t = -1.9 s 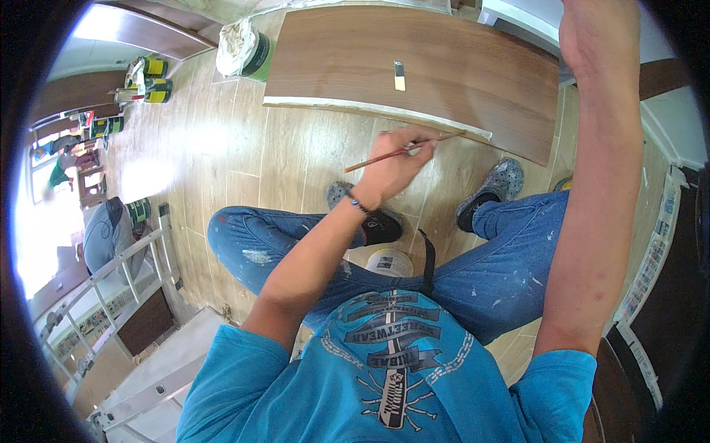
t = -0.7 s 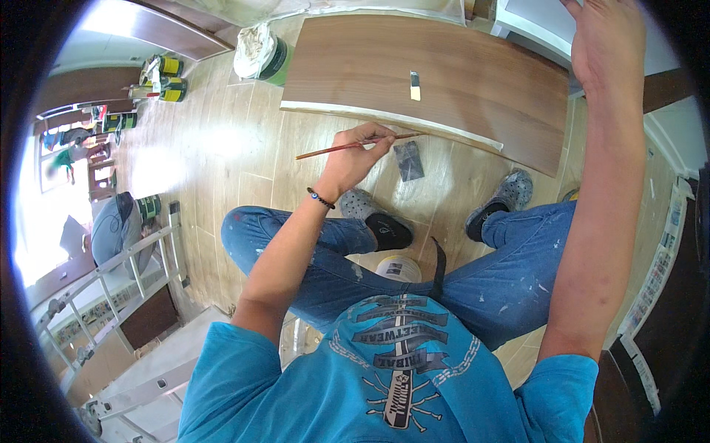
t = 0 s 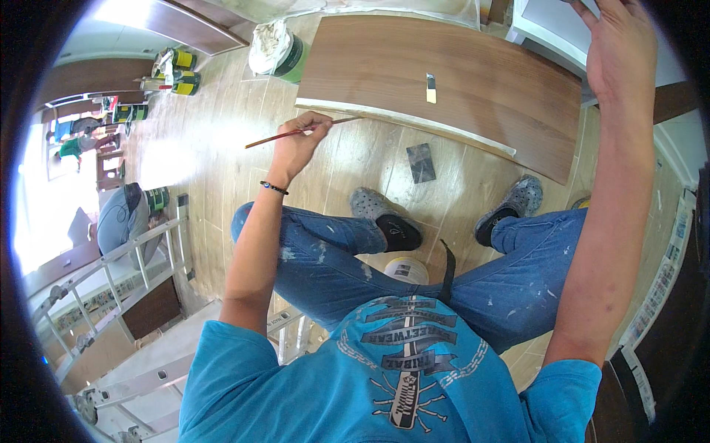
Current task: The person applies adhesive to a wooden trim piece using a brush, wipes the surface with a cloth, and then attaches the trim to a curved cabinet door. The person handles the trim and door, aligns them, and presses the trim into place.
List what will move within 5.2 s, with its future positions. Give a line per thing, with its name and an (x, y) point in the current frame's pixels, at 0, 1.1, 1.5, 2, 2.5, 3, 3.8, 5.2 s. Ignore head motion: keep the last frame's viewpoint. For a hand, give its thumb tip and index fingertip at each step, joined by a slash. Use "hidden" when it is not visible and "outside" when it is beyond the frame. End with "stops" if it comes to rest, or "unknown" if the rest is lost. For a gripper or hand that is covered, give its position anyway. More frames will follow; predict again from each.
thin red paintbrush: (302, 131) (275, 242) hidden hidden hidden hidden hidden hidden
small metal can: hidden (439, 169) (675, 184) hidden hidden hidden hidden hidden
stained white cloth: hidden hidden hidden hidden hidden hidden (264, 43) (317, 109)
left hand: (327, 125)/(328, 122) (373, 241)/(366, 221) (395, 175)/(396, 133) (379, 163)/(380, 138) (359, 190)/(354, 165) (363, 188)/(359, 161) (230, 128)/(158, 87) (314, 106)/(306, 106)

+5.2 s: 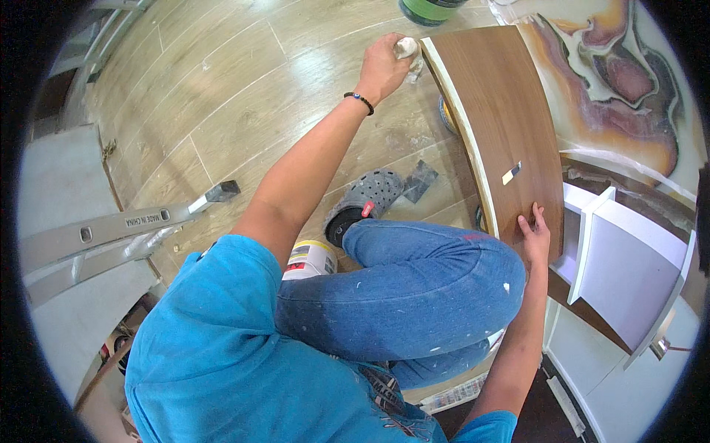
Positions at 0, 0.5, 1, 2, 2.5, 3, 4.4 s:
stained white cloth: (409, 55) (430, 93) (452, 148) (386, 108) (494, 217) (425, 153) (473, 208)
left hand: (417, 54)/(407, 42) (435, 96)/(430, 82) (453, 150)/(452, 133) (400, 105)/(395, 88) (509, 246)/(527, 214) (434, 161)/(426, 142) (472, 212)/(472, 197)
right hand: (519, 218)/(534, 203) (518, 218)/(533, 202) (517, 218)/(532, 201) (512, 212)/(528, 195) (527, 217)/(539, 206) (524, 238)/(533, 230) (518, 242)/(525, 233)

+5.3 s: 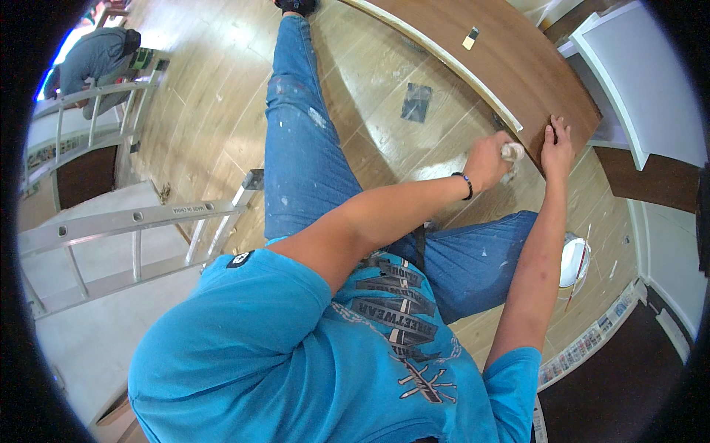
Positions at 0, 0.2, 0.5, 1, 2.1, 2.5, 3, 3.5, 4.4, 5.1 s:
stained white cloth: (511, 156) (465, 149) (431, 102) (435, 92) (469, 101) (459, 91) (461, 92) (457, 84) (388, 112) (344, 94)
left hand: (506, 157)/(504, 143) (467, 143)/(463, 132) (437, 101)/(436, 92) (439, 82)/(438, 80) (466, 90)/(461, 88) (459, 81)/(453, 80) (460, 83)/(457, 83) (454, 76)/(447, 76) (398, 100)/(411, 106) (348, 72)/(361, 75)

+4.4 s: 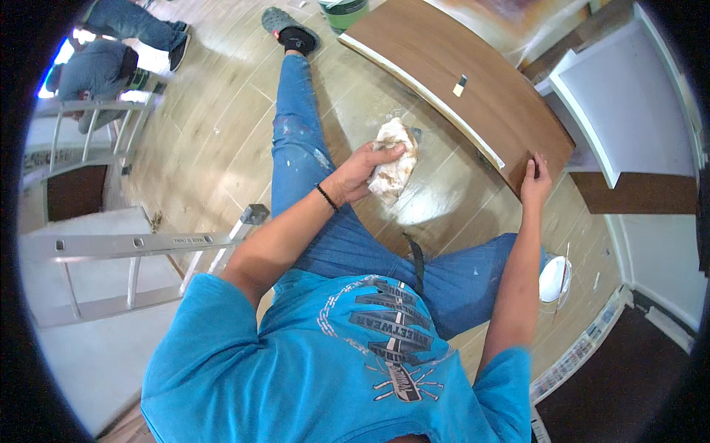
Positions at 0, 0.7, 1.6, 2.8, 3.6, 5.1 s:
stained white cloth: (394, 158) (351, 141) (309, 18) outside outside outside
small blade with taped end: (460, 85) (460, 85) (460, 85) (459, 101) (456, 93) hidden
left hand: (400, 147)/(409, 151) (355, 119)/(365, 122) (300, 11)/(301, 11) (337, 5)/outside (353, 34)/(358, 21) (368, 42)/(374, 36)
right hand: (530, 160)/(535, 152) (516, 183)/(515, 178) (510, 190)/(508, 191) (456, 111)/(464, 111) (450, 106)/(461, 104) (503, 171)/(505, 173)

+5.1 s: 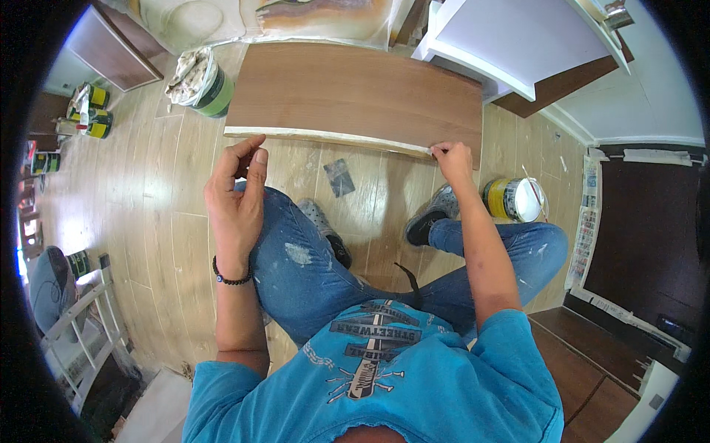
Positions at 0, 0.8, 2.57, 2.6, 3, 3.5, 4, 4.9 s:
strip of masking tape: (331, 136) (324, 135) (326, 142) (324, 143) (324, 128) (318, 115) (279, 53) (413, 139)
left hand: (261, 153)/(260, 139) (264, 155)/(262, 140) (298, 122)/(308, 106) (300, 123)/(311, 109) (294, 122)/(307, 119) (269, 123)/(272, 118) (176, 87)/(181, 78) (418, 156)/(419, 140)
right hand: (433, 148)/(435, 148) (432, 152)/(436, 152) (388, 142)/(393, 142) (386, 140)/(391, 141) (378, 136)/(387, 135) (394, 125)/(400, 127) (398, 82)/(402, 84) (455, 167)/(459, 160)

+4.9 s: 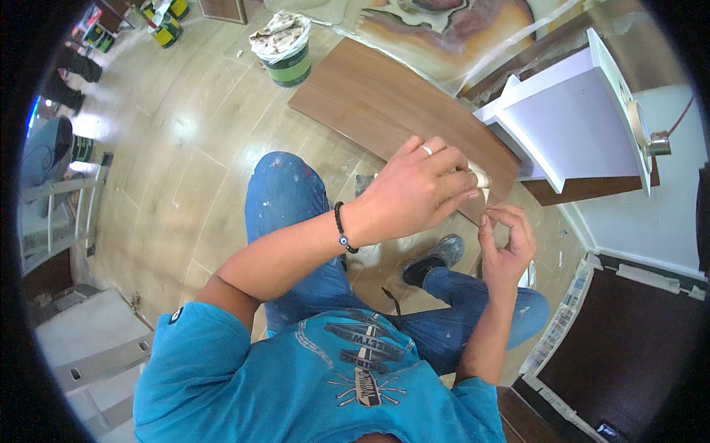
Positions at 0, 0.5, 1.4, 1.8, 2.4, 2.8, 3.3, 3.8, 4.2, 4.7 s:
strip of masking tape: (480, 179) (481, 192) (471, 199) (464, 193) (468, 185) (468, 194) (456, 189) (466, 188) (462, 195) (458, 198)
left hand: (464, 196)/(470, 184) (452, 211)/(468, 199) (448, 207)/(455, 196) (451, 206)/(455, 197) (441, 162)/(442, 153) (444, 182)/(451, 174) (440, 181)/(441, 175) (449, 199)/(463, 185) (452, 201)/(463, 182) (451, 203)/(458, 188)
right hand: (484, 218)/(490, 213) (475, 220)/(480, 211) (475, 211)/(490, 204) (465, 213)/(471, 204) (498, 204)/(503, 201) (498, 208)/(502, 204) (458, 215)/(466, 203) (461, 205)/(477, 200) (460, 208)/(470, 202) (458, 208)/(469, 199)

